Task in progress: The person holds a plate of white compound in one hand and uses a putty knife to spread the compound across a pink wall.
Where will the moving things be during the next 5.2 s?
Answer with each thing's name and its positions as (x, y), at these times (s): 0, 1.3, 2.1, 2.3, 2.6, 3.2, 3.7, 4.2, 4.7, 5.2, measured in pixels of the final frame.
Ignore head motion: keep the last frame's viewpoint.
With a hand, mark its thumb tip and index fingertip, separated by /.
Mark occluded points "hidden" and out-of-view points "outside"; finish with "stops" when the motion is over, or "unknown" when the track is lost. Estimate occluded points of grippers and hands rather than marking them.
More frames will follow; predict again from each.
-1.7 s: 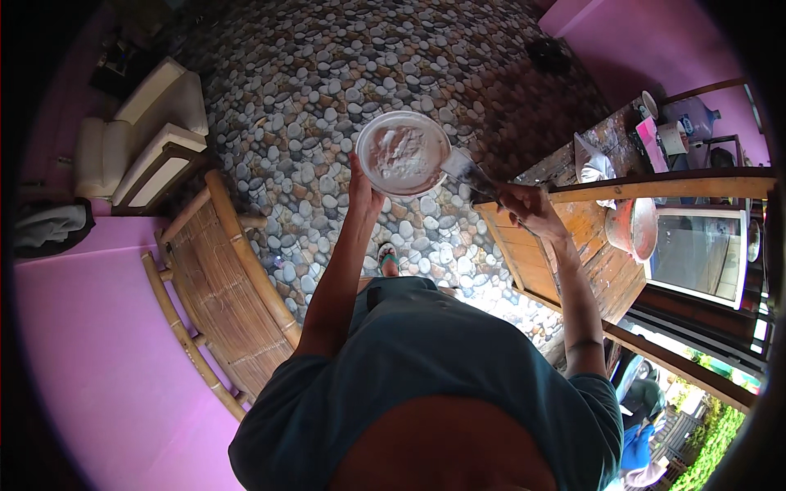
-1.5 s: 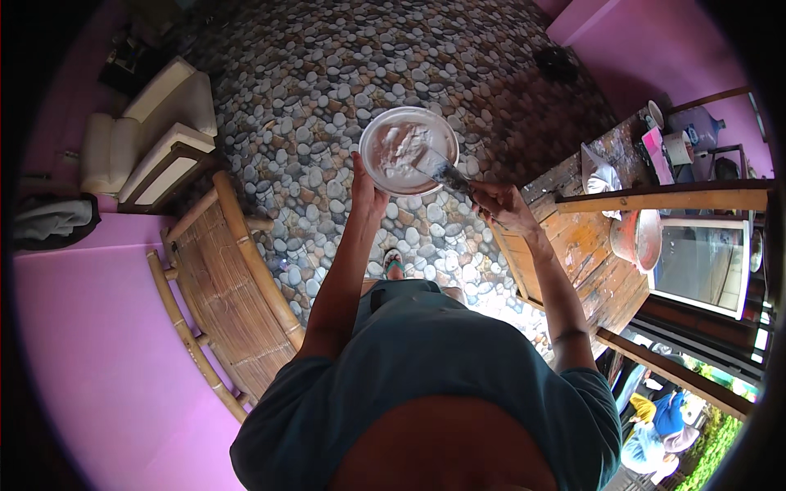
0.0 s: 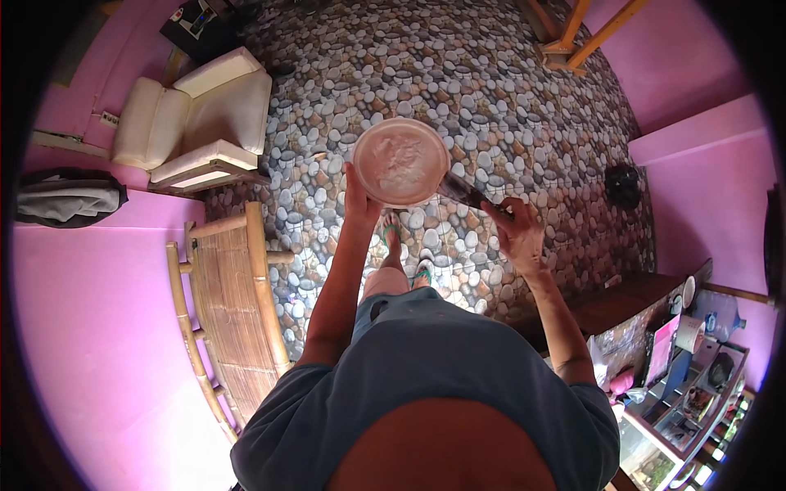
round white plate of compound: (400, 162) (360, 7) outside outside outside outside outside outside outside outside
putty knife with dark handle: (474, 198) outside outside outside outside outside outside outside outside outside
left hand: (346, 163)/(372, 148) (322, 1)/(341, 2) outside outside outside outside outside outside outside outside
right hand: (501, 218)/(486, 203) outside outside outside outside outside outside outside outside outside

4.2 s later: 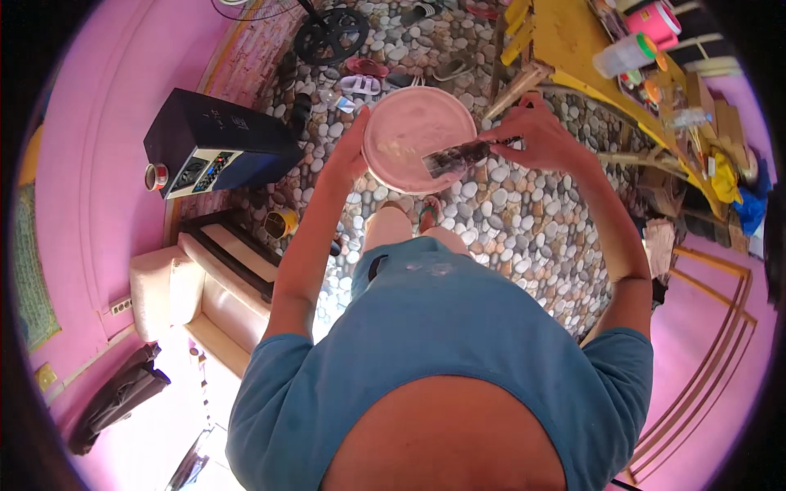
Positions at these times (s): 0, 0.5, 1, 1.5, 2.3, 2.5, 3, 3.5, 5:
round white plate of compound: (419, 140) (396, 38) outside outside outside outside outside outside outside
putty knife with dark handle: (470, 152) (443, 29) outside outside outside outside outside outside outside
left hand: (364, 105)/(393, 108) (342, 12)/(370, 15) outside outside outside outside outside outside outside
right hand: (500, 150)/(486, 140) (470, 29)/(456, 20) outside outside outside outside outside outside outside

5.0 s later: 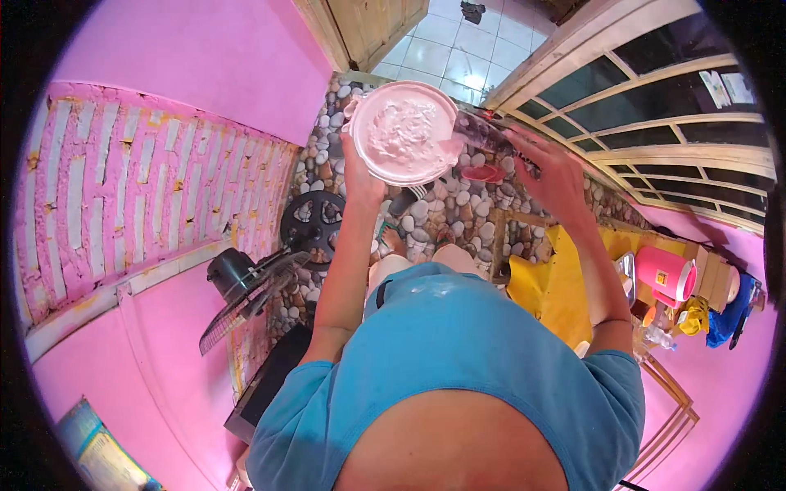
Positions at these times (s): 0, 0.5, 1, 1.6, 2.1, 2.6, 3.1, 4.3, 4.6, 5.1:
round white plate of compound: (407, 133) (359, 113) (348, 99) (354, 89) (400, 81) (444, 17) outside outside outside outside
putty knife with dark handle: (495, 141) (427, 111) (429, 84) (408, 102) (460, 61) (477, 23) outside outside outside outside
left hand: (342, 129)/(373, 111) (299, 114)/(328, 99) (288, 103)/(317, 89) (295, 97)/(322, 80) (338, 78)/(367, 68) (399, 15)/(419, 11) outside unknown
right hand: (521, 159)/(512, 134) (456, 127)/(444, 101) (440, 106)/(440, 86) (419, 126)/(424, 103) (480, 82)/(476, 59) (492, 36)/(489, 24) outside outside outside outside

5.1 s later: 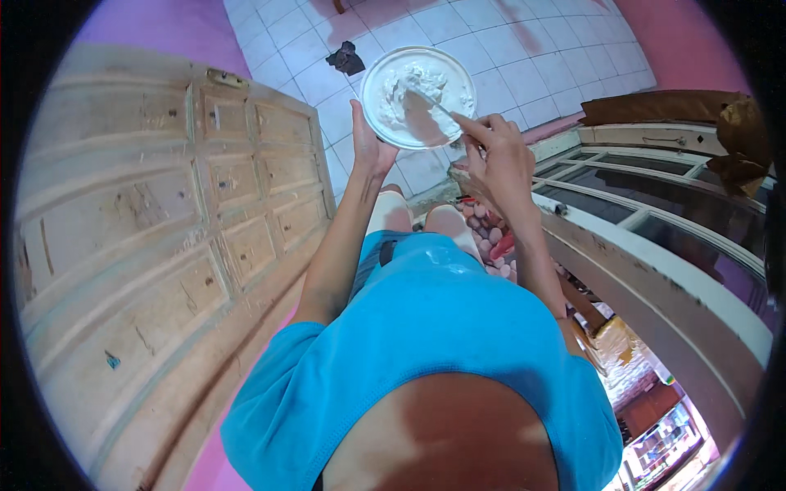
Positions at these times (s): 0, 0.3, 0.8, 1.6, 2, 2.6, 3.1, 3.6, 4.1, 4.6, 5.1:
round white plate of compound: (418, 98) (410, 69) (397, 32) outside outside outside outside outside outside outside outside
putty knife with dark handle: (445, 110) (435, 72) (434, 51) outside outside outside outside outside hidden hidden hidden
left hand: (352, 99)/(388, 84) (365, 58)/(392, 55) (364, 18)/(390, 23) outside outside outside outside outside outside unknown
right hand: (470, 141)/(457, 121) (453, 97)/(451, 83) (444, 58)/(444, 53) outside outside outside outside outside unknown

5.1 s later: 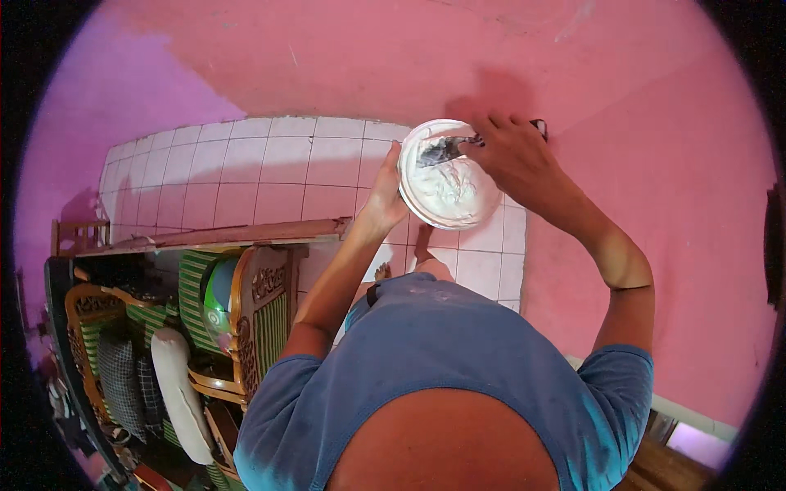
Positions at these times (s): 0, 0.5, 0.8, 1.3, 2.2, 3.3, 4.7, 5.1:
round white plate of compound: (450, 174) (423, 111) (413, 84) (387, 84) (332, 134) (312, 124) (394, 167) (398, 169)
putty knife with dark handle: (456, 146) (428, 64) (448, 42) (442, 76) (371, 145) (331, 126) (412, 180) (415, 187)
left hand: (395, 141)/(435, 143) (367, 90)/(399, 87) (353, 71)/(384, 69) (330, 82)/(358, 73) (287, 133)/(312, 121) (281, 117)/(303, 111) (373, 155)/(386, 153) (379, 157)/(392, 155)
right hand: (488, 160)/(484, 151) (445, 70)/(446, 65) (465, 50)/(459, 44) (473, 84)/(461, 73) (385, 152)/(377, 146) (344, 136)/(336, 129) (416, 189)/(412, 182) (420, 196)/(418, 189)

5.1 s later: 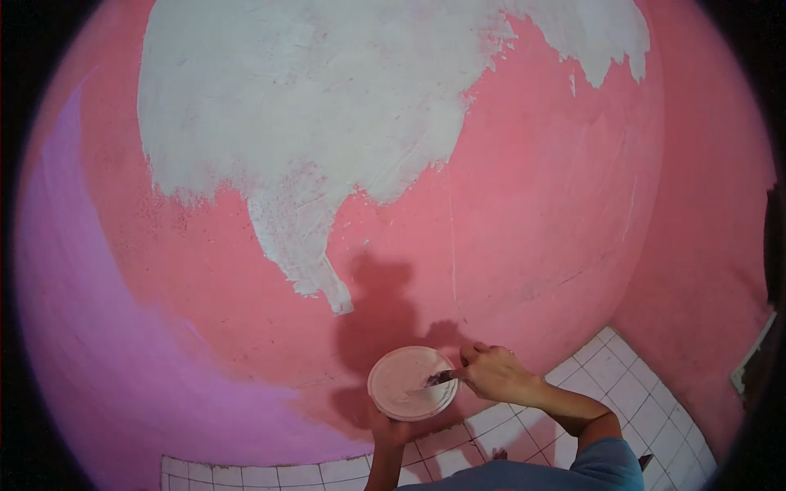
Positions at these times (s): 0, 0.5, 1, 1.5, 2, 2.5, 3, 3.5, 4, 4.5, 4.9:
round white plate of compound: (413, 383) (411, 379) (402, 378) (437, 368) (460, 353) (428, 361) (349, 384) (305, 403) (306, 411) (339, 412) (341, 411)
putty knife with dark handle: (448, 376) (430, 362) (429, 381) (467, 356) (477, 325) (445, 326) (378, 372) (338, 382) (344, 404) (352, 408) (336, 418)
left hand: (371, 392)/(387, 376) (370, 388)/(390, 370) (372, 390)/(382, 372) (398, 384)/(412, 365) (415, 378)/(434, 354) (386, 390)/(401, 364) (311, 393)/(327, 374) (278, 412)/(292, 387) (273, 419)/(288, 396) (301, 406)/(319, 392) (296, 382)/(322, 382)
right hand: (468, 378)/(455, 374) (454, 368)/(434, 364) (459, 383)/(439, 375) (489, 355)/(472, 355) (500, 320)/(488, 322) (468, 320)/(454, 322) (401, 373)/(391, 371) (360, 395)/(347, 385) (370, 410)/(362, 403) (377, 414)/(365, 403) (370, 437)/(359, 421)

